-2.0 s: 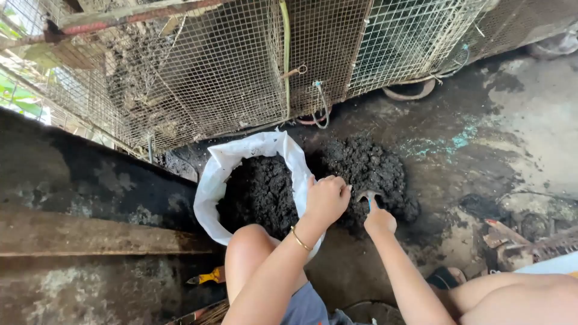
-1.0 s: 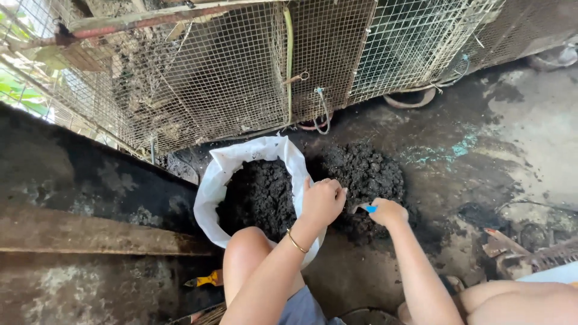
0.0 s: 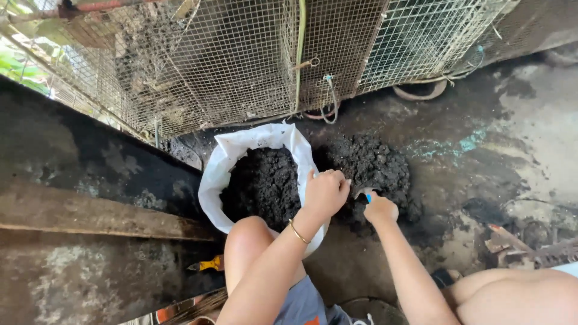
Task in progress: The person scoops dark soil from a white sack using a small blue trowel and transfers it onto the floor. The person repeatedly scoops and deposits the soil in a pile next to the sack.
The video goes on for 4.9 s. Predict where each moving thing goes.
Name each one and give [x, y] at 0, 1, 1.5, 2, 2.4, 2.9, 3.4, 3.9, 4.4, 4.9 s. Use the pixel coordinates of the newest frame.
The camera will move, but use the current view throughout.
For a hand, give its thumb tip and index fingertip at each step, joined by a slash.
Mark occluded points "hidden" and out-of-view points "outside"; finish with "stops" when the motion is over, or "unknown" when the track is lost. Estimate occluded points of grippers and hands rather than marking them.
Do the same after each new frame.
small trowel with blue handle: [368, 195] [358, 191] [375, 195] [350, 180] [356, 184] [352, 167] [340, 168] [370, 172] [370, 181] [383, 179]
left hand: [346, 182]/[342, 188] [338, 180]/[335, 186] [342, 184]/[339, 190] [342, 183]/[339, 188] [331, 176]/[328, 182] [334, 180]/[331, 184] [331, 172]/[328, 178] [337, 179]/[333, 183] [336, 176]/[333, 181] [339, 181]/[334, 186]
right hand: [370, 205]/[371, 196] [359, 199]/[363, 191] [381, 204]/[385, 199] [341, 195]/[346, 183] [355, 193]/[359, 187] [355, 172]/[358, 167] [340, 173]/[342, 166] [376, 180]/[377, 173] [370, 190]/[374, 183] [388, 186]/[389, 180]

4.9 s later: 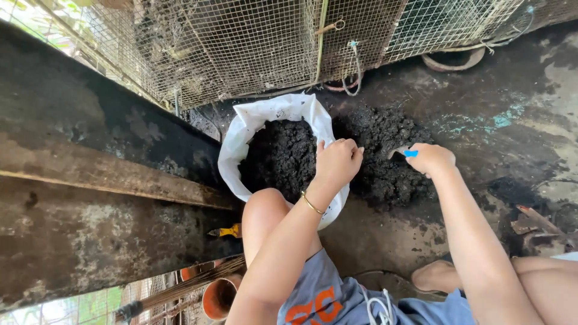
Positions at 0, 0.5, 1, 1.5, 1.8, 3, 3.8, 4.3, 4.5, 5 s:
small trowel with blue handle: [406, 152] [389, 168] [403, 167] [393, 164] [399, 173] [399, 164] [400, 175] [404, 160] [392, 164] [397, 172]
left hand: [359, 151]/[354, 156] [366, 145]/[361, 150] [371, 151]/[365, 157] [370, 148]/[364, 154] [372, 150]/[366, 156] [372, 151]/[365, 155] [370, 149]/[364, 153] [371, 151]/[365, 157] [370, 148]/[364, 154] [372, 147]/[362, 158]
right hand: [411, 159]/[412, 153] [391, 176]/[394, 167] [409, 174]/[413, 169] [390, 171]/[395, 165] [396, 184]/[403, 177] [396, 173]/[405, 165] [406, 177]/[413, 176] [413, 166]/[419, 167] [391, 168]/[398, 164] [399, 179]/[405, 191]

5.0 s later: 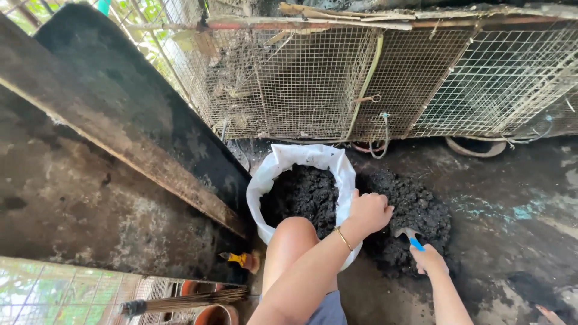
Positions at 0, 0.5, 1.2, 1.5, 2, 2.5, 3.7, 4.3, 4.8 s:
small trowel with blue handle: [412, 238] [410, 228] [417, 237] [423, 228] [413, 230] [407, 236] [416, 230] [425, 233] [434, 240]
left hand: [391, 206]/[380, 215] [391, 207]/[380, 212] [387, 210]/[379, 212] [389, 212]/[381, 214] [383, 209]/[377, 212] [391, 212]/[384, 214] [395, 217]/[388, 216] [388, 213]/[383, 211] [401, 215]/[394, 214]
right hand: [412, 245]/[417, 258] [412, 231]/[418, 231] [419, 250]/[427, 250] [431, 238]/[441, 249] [419, 230]/[429, 237] [412, 240]/[419, 238] [422, 238]/[423, 233] [420, 239]/[428, 237] [431, 247]/[439, 243]

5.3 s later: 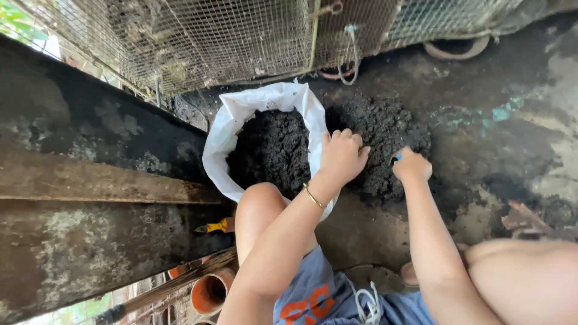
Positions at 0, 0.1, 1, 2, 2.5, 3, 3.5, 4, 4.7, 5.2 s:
small trowel with blue handle: [397, 156] [398, 154] [378, 165] [406, 162] [407, 166] [411, 173] [410, 174] [404, 187] [404, 193] [390, 172]
left hand: [365, 149]/[357, 149] [362, 150]/[356, 149] [369, 149]/[362, 153] [369, 150]/[360, 154] [367, 149]/[359, 151] [362, 151]/[355, 154] [363, 148]/[355, 149] [366, 155]/[358, 157] [364, 155]/[358, 156] [362, 156]/[356, 161]
right hand: [396, 161]/[404, 157] [396, 160]/[406, 154] [383, 173]/[388, 167] [406, 168]/[420, 166] [404, 177]/[416, 179] [414, 178]/[428, 174] [416, 179]/[419, 188] [409, 193]/[413, 191] [414, 191]/[418, 187] [392, 175]/[392, 174]

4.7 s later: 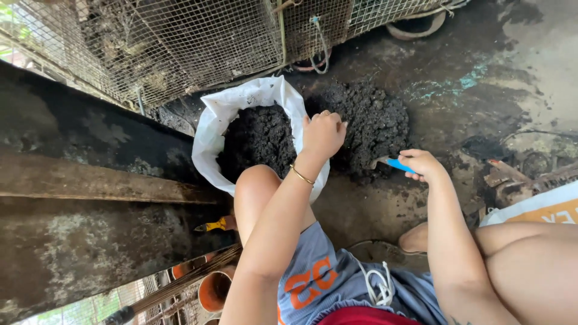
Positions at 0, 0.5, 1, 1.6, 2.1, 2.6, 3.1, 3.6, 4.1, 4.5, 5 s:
small trowel with blue handle: [389, 162] [373, 144] [383, 145] [350, 143] [367, 142] [372, 115] [372, 131] [393, 108] [383, 120] [405, 112] [393, 129]
right hand: [398, 158]/[401, 154] [375, 147]/[376, 147] [390, 148]/[389, 146] [350, 149]/[353, 149] [375, 146]/[373, 144] [374, 116]/[376, 117] [370, 138]/[376, 137] [396, 111]/[398, 112] [378, 126]/[385, 124] [411, 116]/[413, 114] [391, 135]/[397, 134]

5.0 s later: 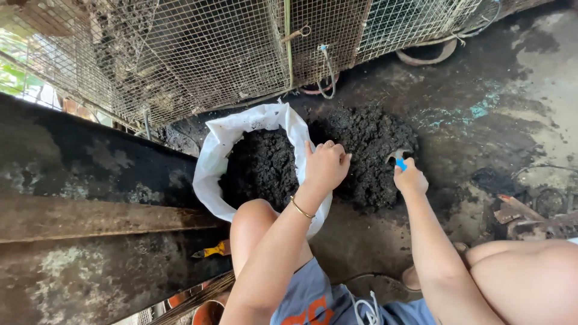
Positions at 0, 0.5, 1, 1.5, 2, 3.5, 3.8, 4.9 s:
small trowel with blue handle: [399, 160] [404, 157] [385, 163] [395, 175] [366, 116] [282, 200] [260, 200] [273, 180]
left hand: [347, 157]/[342, 162] [349, 159]/[343, 164] [345, 158]/[338, 162] [284, 160]/[280, 174] [218, 167]/[224, 184] [180, 163]/[189, 156] [188, 158]/[196, 151] [153, 179]/[160, 170]
right hand: [397, 166]/[404, 165] [412, 163]/[414, 159] [390, 167]/[396, 164] [399, 182]/[401, 195] [374, 157]/[375, 157] [282, 214]/[290, 214] [260, 215]/[267, 210] [276, 209]/[281, 209]

